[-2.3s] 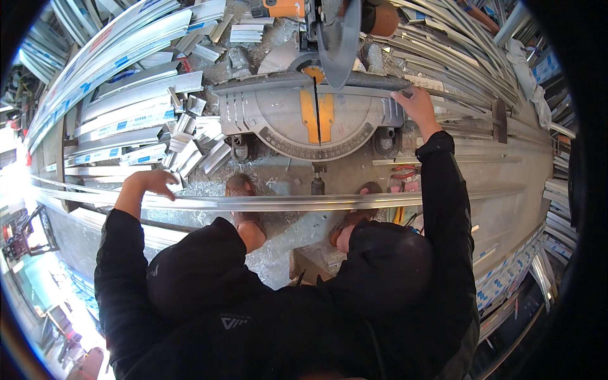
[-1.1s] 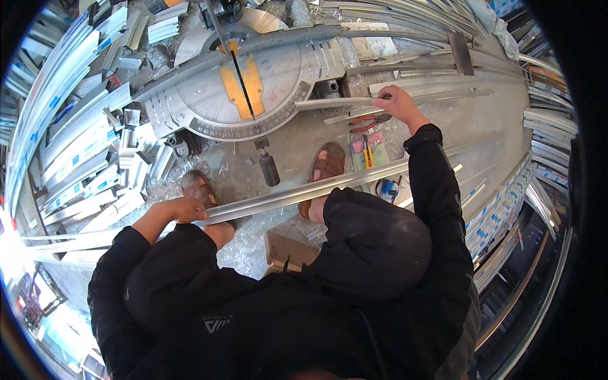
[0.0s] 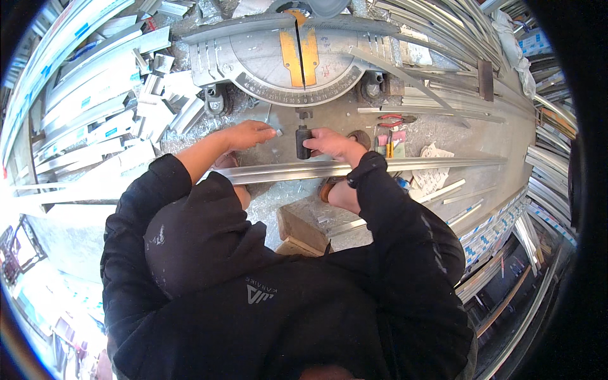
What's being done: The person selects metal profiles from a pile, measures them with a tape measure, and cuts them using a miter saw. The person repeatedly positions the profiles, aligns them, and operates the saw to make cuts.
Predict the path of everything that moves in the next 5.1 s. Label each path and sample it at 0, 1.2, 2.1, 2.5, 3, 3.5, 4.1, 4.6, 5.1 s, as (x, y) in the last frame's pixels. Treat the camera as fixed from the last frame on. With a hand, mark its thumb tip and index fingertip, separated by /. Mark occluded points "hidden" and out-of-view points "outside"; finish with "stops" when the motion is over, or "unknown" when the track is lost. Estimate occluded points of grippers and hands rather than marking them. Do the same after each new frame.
orange and grey miter saw: (297, 47) (297, 41) (294, 39) (291, 36) (299, 32) (296, 26) (297, 23) (296, 29) (297, 28)
thin aluminum strip: (413, 83) (413, 83) (413, 83) (413, 83) (413, 83) (419, 85) (407, 76) (385, 38) (381, 37)
left hand: (275, 133)/(270, 135) (272, 106)/(254, 119) (265, 103)/(249, 115) (268, 103)/(249, 117) (244, 140)/(238, 129) (238, 139)/(225, 119) (238, 136)/(232, 125) (238, 138)/(227, 124) (242, 138)/(234, 121)
right hand: (304, 142)/(303, 142) (252, 110)/(247, 109) (245, 106)/(241, 105) (251, 105)/(243, 105) (258, 141)/(268, 130) (412, 107)/(416, 103) (403, 80)/(405, 76) (377, 39)/(392, 38) (375, 38)/(387, 34)

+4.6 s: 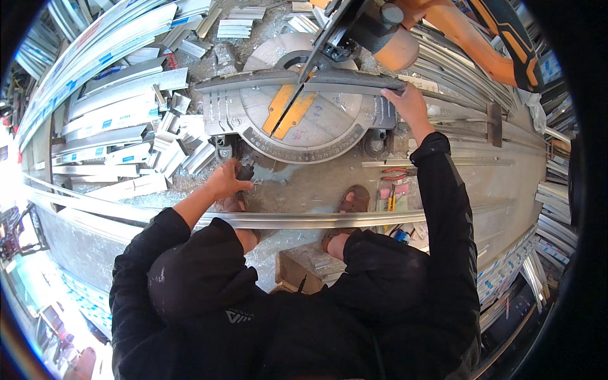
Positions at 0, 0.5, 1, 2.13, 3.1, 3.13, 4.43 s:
orange and grey miter saw: (306, 81) (307, 81) (307, 82) (428, 61) (377, 75) (375, 74) (354, 79)
right hand: (384, 92)/(399, 89) (382, 91)/(395, 85) (380, 90)/(401, 89) (374, 91)/(393, 86) stops

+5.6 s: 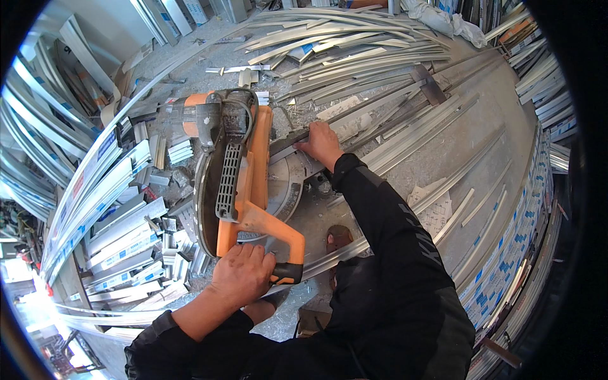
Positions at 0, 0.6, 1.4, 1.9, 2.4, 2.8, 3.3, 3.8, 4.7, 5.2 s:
orange and grey miter saw: (244, 171) (242, 174) (223, 198) (223, 209) (223, 231) stops
thin aluminum strip: (312, 141) (310, 141) (334, 164) (341, 179) (369, 222) (379, 228) (386, 231) stops
left hand: (265, 268)/(263, 267) (267, 269)/(266, 266) (329, 85)/(251, 99) (322, 118)/(260, 124) (316, 232)/(282, 178) (317, 229)/(258, 185) (314, 227)/(251, 185) stops
right hand: (297, 146)/(311, 133) (297, 145)/(312, 132) (321, 173)/(325, 162) (288, 204)/(285, 196) (253, 218)/(260, 214) (249, 215)/(258, 212) (249, 215)/(253, 207) (249, 215)/(254, 208) (249, 212)/(259, 210) (260, 214)/(268, 209)

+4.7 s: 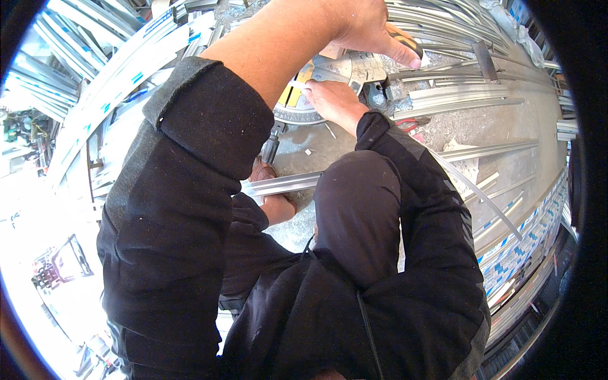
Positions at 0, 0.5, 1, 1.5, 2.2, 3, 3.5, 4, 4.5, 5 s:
orange and grey miter saw: (315, 62) (314, 61) (332, 67) (291, 56) (334, 58) (334, 37) (311, 31) (310, 50) (317, 59) (311, 7)
thin aluminum strip: (432, 153) (431, 149) (458, 181) (440, 235) hidden hidden hidden hidden hidden hidden
thin aluminum strip: hidden hidden hidden (427, 211) (434, 210) (412, 85) (396, 59) (389, 53) (386, 51) (399, 52)
left hand: (416, 67)/(352, 34) (420, 67)/(355, 31) (375, 11)/outside outside outside (449, 24)/(366, 1) (426, 71)/(370, 41) (413, 104)/(374, 65) (394, 128)/(371, 84) (380, 105)/(357, 64)
right hand: (308, 92)/(316, 95) (318, 95)/(326, 96) (429, 183)/(427, 178) (390, 252)/(387, 251) (413, 222)/(413, 221) (371, 79)/(374, 79) (371, 61)/(390, 57) (363, 57)/(384, 42) (364, 56)/(379, 42) (359, 55)/(377, 51)

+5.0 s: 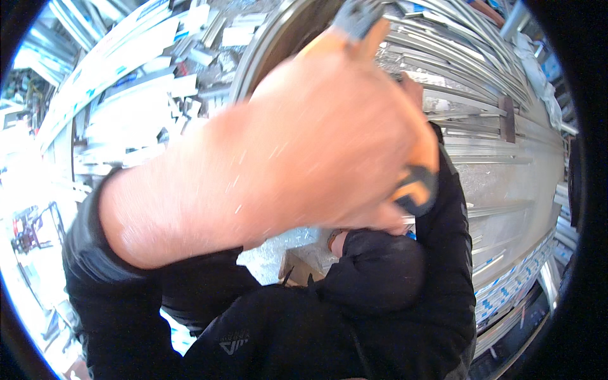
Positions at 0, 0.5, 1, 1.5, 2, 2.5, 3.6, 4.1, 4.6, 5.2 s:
orange and grey miter saw: (318, 38) (326, 86) (327, 87) (325, 87) (333, 78) (317, 99) (305, 143) (304, 147) (306, 150) (312, 153)
thin aluminum strip: (418, 90) (403, 92) (401, 93) (402, 93) (400, 92) (394, 138) (374, 162) (404, 190) (404, 193) (403, 196)
left hand: (371, 214)/(362, 142) (324, 231)/(311, 196) (320, 230)/(307, 196) (319, 229)/(306, 196) (355, 224)/(339, 164) (524, 108)/(421, 35) (435, 204)/(416, 115) (429, 201)/(401, 111) (425, 207)/(407, 128) (417, 208)/(405, 115)
right hand: (372, 88)/(394, 85) (371, 89)/(397, 86) (371, 89)/(395, 86) (370, 89)/(395, 85) (371, 88)/(391, 86) (387, 142)/(392, 134) (281, 151)/(287, 140) (292, 136)/(303, 137) stops

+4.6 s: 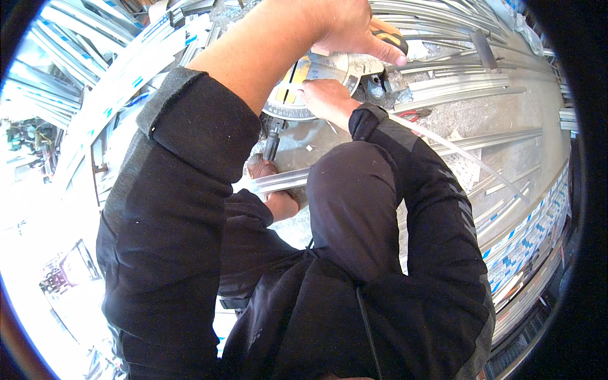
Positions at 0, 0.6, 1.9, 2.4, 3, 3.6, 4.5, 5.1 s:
orange and grey miter saw: (312, 63) (316, 66) (312, 64) (316, 59) (341, 64) (321, 53) (306, 56) (315, 70)
thin aluminum strip: (410, 125) (411, 129) (443, 234) (443, 241) hidden hidden hidden hidden
thin aluminum strip: hidden hidden (436, 208) (436, 208) (423, 215) (443, 111) (378, 51) hidden
left hand: (402, 65)/(374, 36) (398, 69)/(370, 30) (329, 10)/(313, 2) (308, 14)/outside (348, 28)/(313, 6) (411, 27)/(347, 4) (403, 32)/(348, 17) (396, 39)/(347, 21)
right hand: (300, 94)/(311, 97) (299, 94)/(310, 97) (416, 241)/(414, 239) (392, 252)/(392, 251) (412, 224)/(410, 220) (417, 105)/(416, 97) (352, 50)/(366, 30) (355, 47)/(372, 33)

